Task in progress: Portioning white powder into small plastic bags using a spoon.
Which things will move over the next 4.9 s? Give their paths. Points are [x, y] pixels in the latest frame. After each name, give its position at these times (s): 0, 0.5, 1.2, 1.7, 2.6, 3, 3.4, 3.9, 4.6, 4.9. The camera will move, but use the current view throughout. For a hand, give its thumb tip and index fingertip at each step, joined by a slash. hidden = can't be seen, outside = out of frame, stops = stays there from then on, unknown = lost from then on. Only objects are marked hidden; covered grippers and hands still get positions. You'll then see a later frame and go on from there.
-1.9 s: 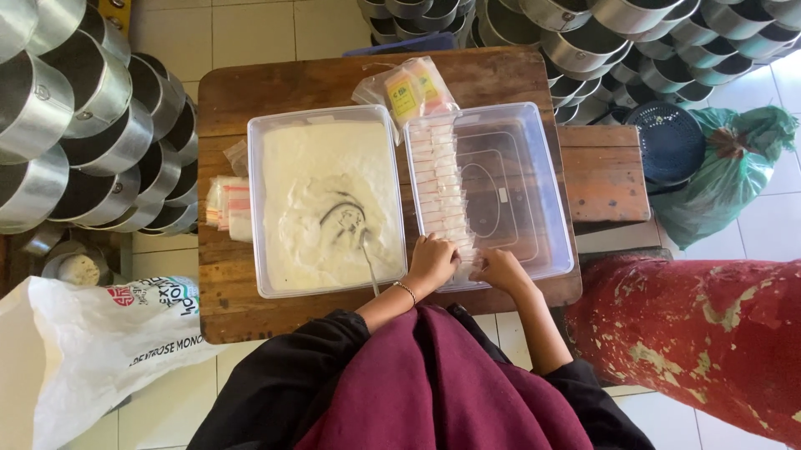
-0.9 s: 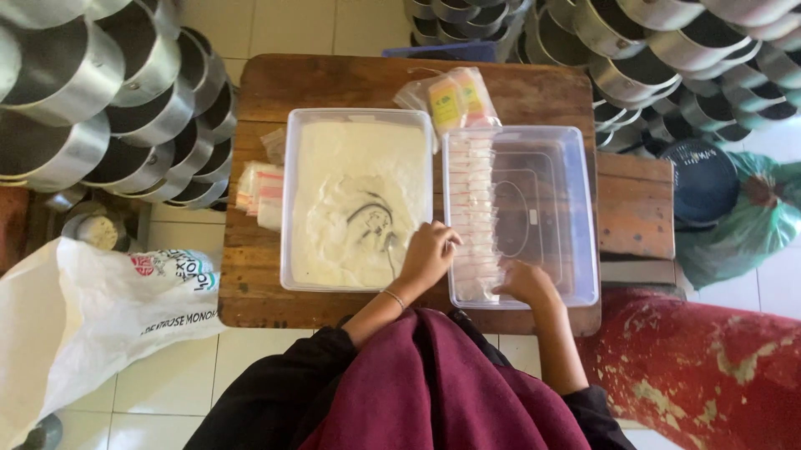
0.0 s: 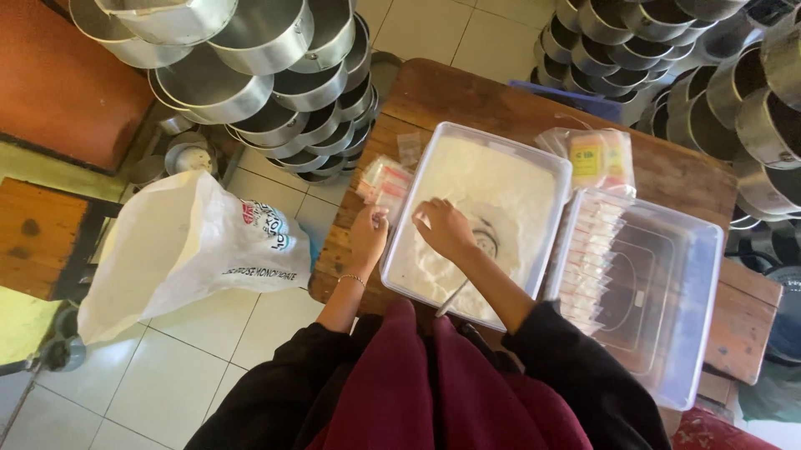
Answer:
small clear zip bag: hidden [387, 204] [384, 203] [423, 221] [484, 272] [492, 277] [493, 277] [485, 278] [482, 274] [480, 273]
left hand: [385, 221]/[386, 214] [385, 227]/[385, 217] [381, 215]/[378, 211] [411, 209]/[401, 198] [483, 266]/[485, 269] [500, 276]/[498, 270] [493, 277]/[493, 272] [483, 274]/[481, 277] [481, 277]/[480, 265] [476, 277]/[479, 271]
right hand: [417, 224]/[418, 219] [399, 210]/[403, 196] [390, 201]/[392, 195] [433, 222]/[441, 225] [493, 267]/[492, 267] [497, 278]/[502, 276] [492, 275]/[511, 278] [487, 277]/[500, 280] [486, 278]/[498, 276] [484, 276]/[494, 276]

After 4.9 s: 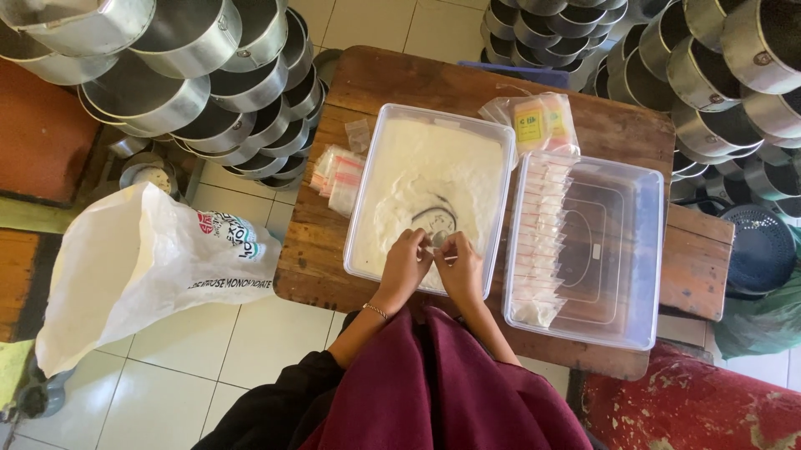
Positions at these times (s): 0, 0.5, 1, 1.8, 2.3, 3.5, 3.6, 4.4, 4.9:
metal spoon: [437, 243] [424, 264] [447, 252] [458, 239] [433, 252] [463, 260] [459, 253] [448, 235] [432, 235]
small clear zip bag: [432, 249] [394, 242] [390, 242] [382, 238] [379, 235] [403, 246] [405, 247] [409, 243] [420, 239]
left hand: [429, 252]/[430, 246] [399, 238]/[399, 237] [390, 238]/[392, 234] [382, 233]/[383, 230] [382, 232]/[378, 231] [404, 244]/[403, 242] [406, 245]/[405, 244] [411, 241]/[409, 240] [420, 238]/[427, 234]
right hand: [437, 251]/[446, 249] [425, 279]/[408, 276] [427, 261]/[426, 255] [480, 242]/[469, 239] [467, 242]/[446, 246] [518, 254]/[494, 260] [514, 243]/[490, 248] [481, 219]/[463, 229] [440, 231]/[439, 228]

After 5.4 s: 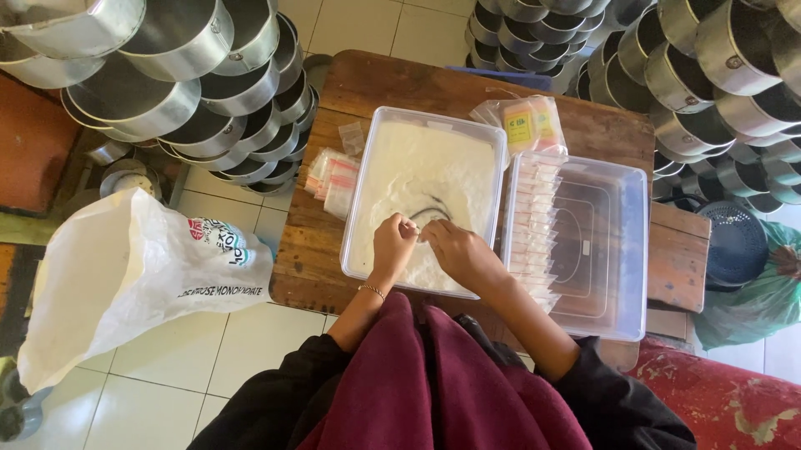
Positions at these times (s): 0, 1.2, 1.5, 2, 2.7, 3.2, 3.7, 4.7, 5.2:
metal spoon: [422, 235] [427, 253] [446, 264] [453, 276] [465, 283] [474, 283] [480, 284] [463, 241] [455, 230]
small clear zip bag: [414, 234] [402, 236] [396, 238] [397, 236] [394, 230] [400, 233] [402, 235] [412, 238] [413, 234]
left hand: [414, 233]/[413, 230] [402, 235]/[399, 236] [395, 234]/[390, 234] [397, 231]/[393, 230] [391, 228]/[392, 224] [399, 232]/[400, 230] [402, 232]/[404, 230] [414, 238]/[417, 236] [410, 234]/[415, 233]
right hand: [428, 238]/[430, 238] [440, 274]/[437, 268] [474, 283]/[459, 283] [484, 279]/[467, 281] [504, 285]/[485, 286] [521, 285]/[499, 286] [526, 284]/[505, 285] [514, 232]/[493, 239] [499, 215]/[479, 224]

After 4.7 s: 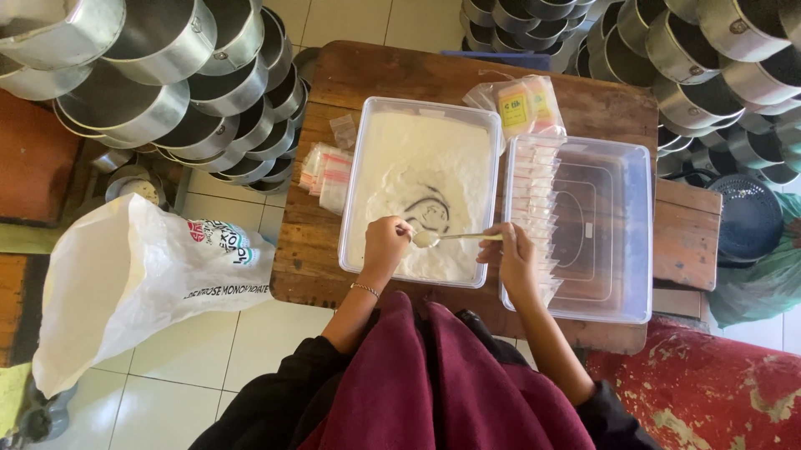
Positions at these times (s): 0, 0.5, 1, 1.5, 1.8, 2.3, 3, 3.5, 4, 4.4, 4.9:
metal spoon: [458, 236] [449, 225] [430, 222] [423, 217] [443, 242] [447, 274] stops
small clear zip bag: [408, 235] [409, 231] [415, 229] [407, 225] [404, 222] [434, 238] [441, 247] [442, 251] [451, 251] stops
left hand: [410, 235]/[413, 232] [406, 230]/[411, 229] [411, 229]/[413, 229] [408, 228]/[409, 226] [393, 218]/[392, 219] [423, 224]/[418, 227] [437, 236]/[435, 231] [442, 242]/[438, 240] [446, 246]/[444, 244] [448, 235]/[447, 234] [450, 239]/[448, 239]
right hand: [510, 224]/[489, 232] [493, 208]/[474, 217] [441, 209]/[440, 212] [429, 211]/[431, 205] [450, 256]/[455, 250] [449, 248]/[460, 230] [450, 235]/[453, 232] [453, 239]/[454, 237] [457, 244]/[456, 247] [441, 258]/[450, 251] [460, 242]/[463, 242]

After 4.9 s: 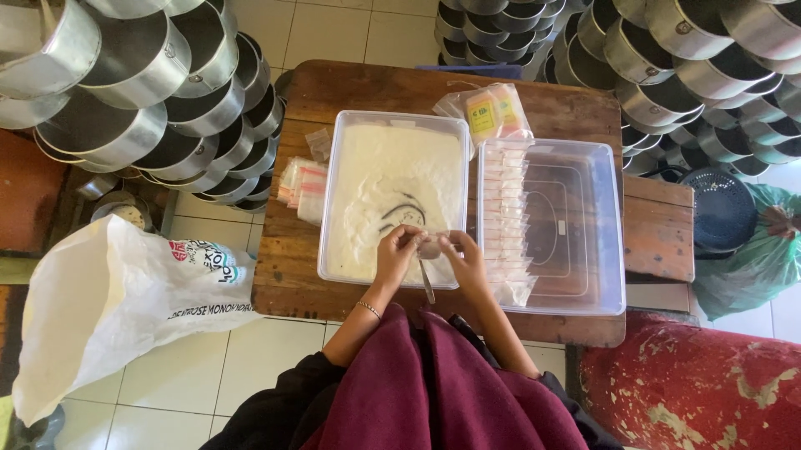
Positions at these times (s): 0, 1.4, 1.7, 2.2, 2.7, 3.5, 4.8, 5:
small clear zip bag: [429, 245] [555, 173] [545, 164] [534, 165] [534, 161] stops
left hand: [428, 234]/[426, 234] [426, 208]/[431, 208] [479, 189]/[483, 189] [526, 182]/[533, 170] [522, 181]/[528, 171] [390, 182]/[387, 181] [316, 218]/[314, 207] [318, 215]/[314, 208]
right hand: [438, 237]/[443, 237] [560, 171]/[562, 177] [548, 162]/[552, 164] [531, 163]/[539, 167] [537, 152]/[546, 155] [395, 187]/[393, 180] [330, 192]/[327, 185] [330, 194]/[323, 187]

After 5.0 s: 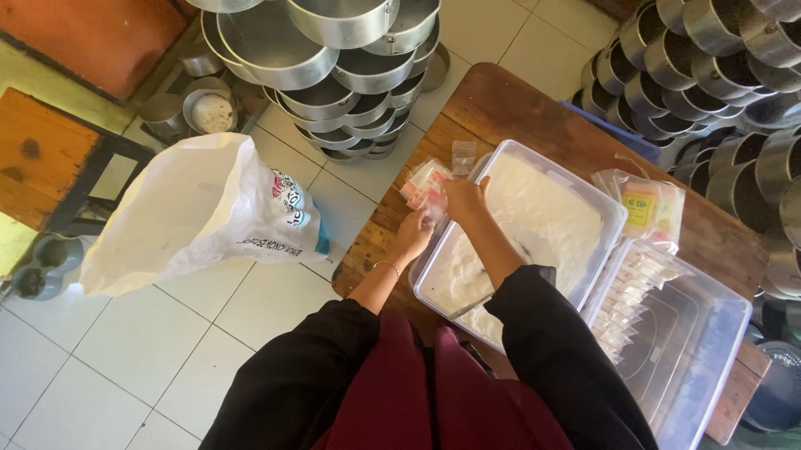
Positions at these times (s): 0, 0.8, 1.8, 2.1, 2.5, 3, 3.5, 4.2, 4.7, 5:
metal spoon: [474, 304] [474, 304] hidden hidden hidden [478, 284] [494, 285] [495, 267] [484, 285] [509, 311]
small clear zip bag: [432, 210] [481, 225] [516, 287] [523, 287] [526, 292] [490, 271] [479, 254] [476, 246] [479, 247] [488, 260]
left hand: [437, 226]/[434, 215] [462, 205]/[468, 212] [519, 279]/[515, 279] [521, 277]/[514, 275] [524, 288]/[529, 283] [495, 264]/[494, 264] [486, 250]/[486, 249] [483, 244]/[482, 242] [485, 247]/[483, 244] [495, 259]/[494, 257]
right hand: [451, 206]/[447, 195] [499, 224]/[498, 221] [521, 282]/[523, 283] [526, 285]/[530, 284] [531, 294]/[535, 293] [496, 308]/[485, 300] [512, 300]/[511, 294] [542, 280]/[532, 273] [552, 296]/[527, 293] [592, 338]/[563, 330]

